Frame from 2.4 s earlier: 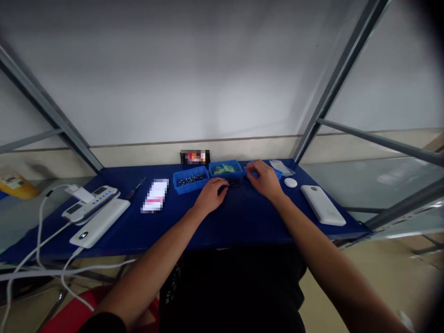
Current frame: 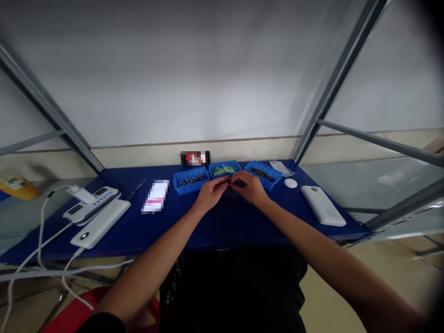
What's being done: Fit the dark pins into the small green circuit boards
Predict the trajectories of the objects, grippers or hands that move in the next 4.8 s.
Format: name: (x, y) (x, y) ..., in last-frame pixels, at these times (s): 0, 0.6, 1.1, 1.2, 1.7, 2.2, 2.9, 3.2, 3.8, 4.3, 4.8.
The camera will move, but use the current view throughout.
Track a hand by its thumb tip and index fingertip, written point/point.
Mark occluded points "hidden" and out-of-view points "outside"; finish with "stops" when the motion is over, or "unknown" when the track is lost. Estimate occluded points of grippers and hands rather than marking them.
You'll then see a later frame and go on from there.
small green circuit board: (229, 182) (228, 182) (229, 183) (229, 183) (228, 182) (229, 181) (228, 181) (230, 182) (227, 185) (229, 182) (242, 170)
left hand: (228, 184)/(231, 179) (226, 185)/(225, 182) (228, 185)/(227, 176) (228, 185)/(227, 176) (226, 183)/(229, 178) (228, 189)/(234, 179) (225, 182)/(227, 180) (228, 187)/(230, 185) (227, 190)/(222, 183) (225, 184)/(225, 178) (224, 196)/(234, 192)
right hand: (232, 184)/(232, 185) (233, 183)/(230, 182) (232, 187)/(232, 185) (232, 188)/(232, 184) (233, 183)/(232, 181) (233, 183)/(233, 183) (231, 183)/(230, 180) (233, 181)/(232, 179) (231, 187)/(228, 187) (232, 184)/(234, 180) (242, 170)/(248, 168)

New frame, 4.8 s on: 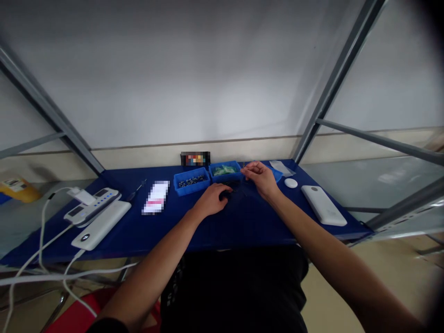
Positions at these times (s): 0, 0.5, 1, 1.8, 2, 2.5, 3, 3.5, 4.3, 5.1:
small green circuit board: hidden (231, 194) (229, 184) stops
left hand: (224, 197)/(234, 192) (228, 195)/(232, 195) (228, 186)/(228, 184) (225, 185)/(228, 181) (225, 186)/(226, 183) (228, 186)/(225, 178) (227, 185)/(230, 178) (226, 184)/(228, 181) (227, 186)/(226, 182) (227, 184)/(230, 179)
right hand: (242, 170)/(248, 169) (257, 169)/(256, 170) (234, 187)/(231, 186) (232, 187)/(228, 186) (234, 183)/(231, 182) (232, 188)/(231, 186) (234, 183)/(232, 181) (231, 187)/(228, 185) (233, 184)/(231, 184) (234, 184)/(231, 182)

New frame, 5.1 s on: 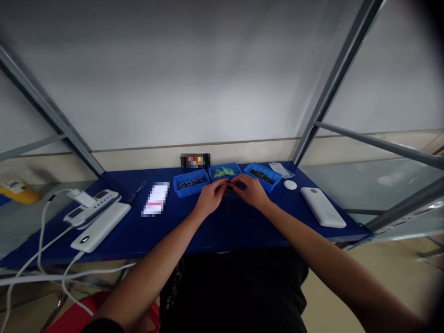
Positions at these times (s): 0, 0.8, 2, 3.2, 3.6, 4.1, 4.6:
small green circuit board: (229, 183) (229, 185) (236, 177) hidden hidden hidden hidden
left hand: (226, 186)/(230, 181) (227, 188)/(225, 185) (230, 193)/(234, 192) (227, 189)/(227, 187) (226, 188)/(227, 176) (226, 187)/(229, 183) (224, 187)/(223, 185)
right hand: (233, 186)/(231, 184) (234, 185)/(230, 184) (240, 175)/(238, 175) (238, 182)/(235, 179) (235, 185)/(233, 185) (231, 189)/(229, 190) (234, 185)/(231, 184)

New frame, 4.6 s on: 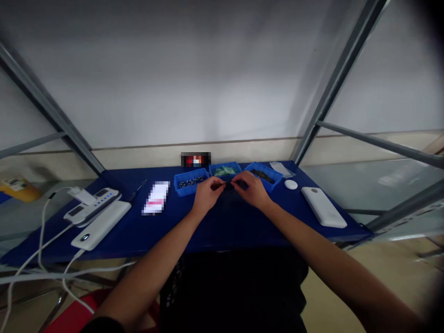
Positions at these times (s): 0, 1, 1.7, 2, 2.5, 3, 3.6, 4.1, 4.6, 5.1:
left hand: (225, 186)/(224, 184) (228, 186)/(233, 180) (226, 188)/(228, 185) (227, 188)/(227, 183) (231, 193)/(233, 186) (227, 195)/(234, 196) (227, 187)/(232, 185) (229, 186)/(230, 178) (228, 187)/(233, 180) (227, 187)/(228, 184)
right hand: (234, 184)/(232, 183) (233, 185)/(232, 183) (235, 183)/(231, 181) (233, 187)/(230, 187) (233, 182)/(237, 180) (234, 180)/(238, 179) (244, 178)/(242, 178) (232, 189)/(232, 183) stops

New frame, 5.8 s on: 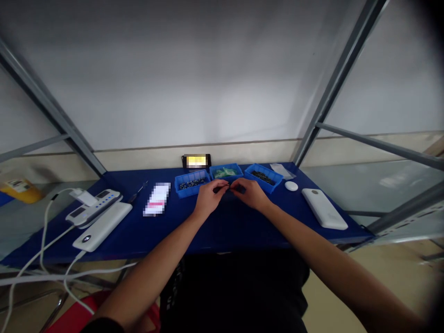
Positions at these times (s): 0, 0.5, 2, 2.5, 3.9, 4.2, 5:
left hand: (228, 187)/(228, 182) (229, 188)/(231, 179) (229, 189)/(225, 185) (227, 194)/(232, 192) (222, 191)/(228, 188) (223, 191)/(228, 188) (226, 186)/(227, 179)
right hand: (233, 190)/(231, 189) (237, 185)/(231, 177) (232, 189)/(231, 189) (237, 180)/(238, 180) (231, 191)/(228, 189) (231, 191)/(229, 192) (236, 178)/(234, 171)

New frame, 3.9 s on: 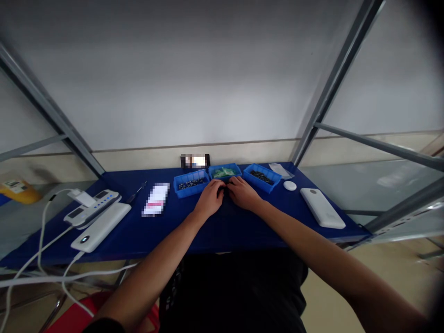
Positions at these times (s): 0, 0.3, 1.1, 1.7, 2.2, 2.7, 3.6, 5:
left hand: (221, 191)/(227, 187) (221, 191)/(227, 188) (224, 186)/(226, 178) (228, 188)/(230, 177) (224, 185)/(227, 181) (227, 187)/(224, 185) (228, 187)/(230, 182) (224, 189)/(229, 178)
right hand: (230, 190)/(227, 189) (230, 191)/(228, 192) (234, 178)/(233, 171) (232, 183)/(230, 179) (231, 186)/(230, 185) stops

